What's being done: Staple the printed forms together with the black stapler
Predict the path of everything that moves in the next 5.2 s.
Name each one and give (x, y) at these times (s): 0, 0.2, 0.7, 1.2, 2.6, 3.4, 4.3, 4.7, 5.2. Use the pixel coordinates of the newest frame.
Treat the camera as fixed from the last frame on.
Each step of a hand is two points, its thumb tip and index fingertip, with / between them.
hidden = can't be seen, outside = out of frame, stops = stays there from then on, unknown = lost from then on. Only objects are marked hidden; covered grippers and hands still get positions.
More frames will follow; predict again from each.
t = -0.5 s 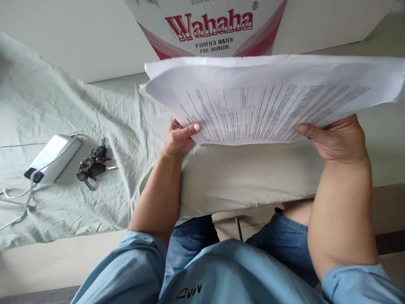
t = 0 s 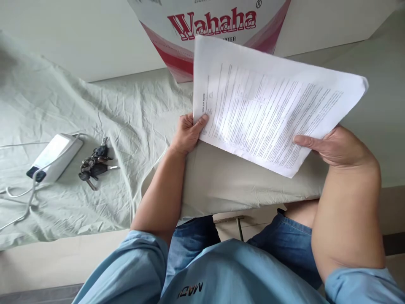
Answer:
stack of white printed forms: (266, 108) (259, 123) (262, 176) (265, 176) (266, 153) (261, 152) (260, 152) stops
left hand: (210, 114)/(209, 124) (213, 120)/(205, 133) (231, 145)/(228, 148) (226, 126)/(228, 124) (235, 124)/(228, 128) (217, 108)/(230, 119) (215, 105)/(231, 121) (220, 108)/(235, 124) (222, 111)/(234, 119)
right hand: (288, 138)/(286, 117) (313, 119)/(307, 114) (266, 137)/(269, 140) (271, 134)/(280, 135) (285, 116)/(296, 105) (286, 105)/(297, 107) (293, 98)/(302, 103) (291, 100)/(300, 101) (288, 99)/(298, 103)

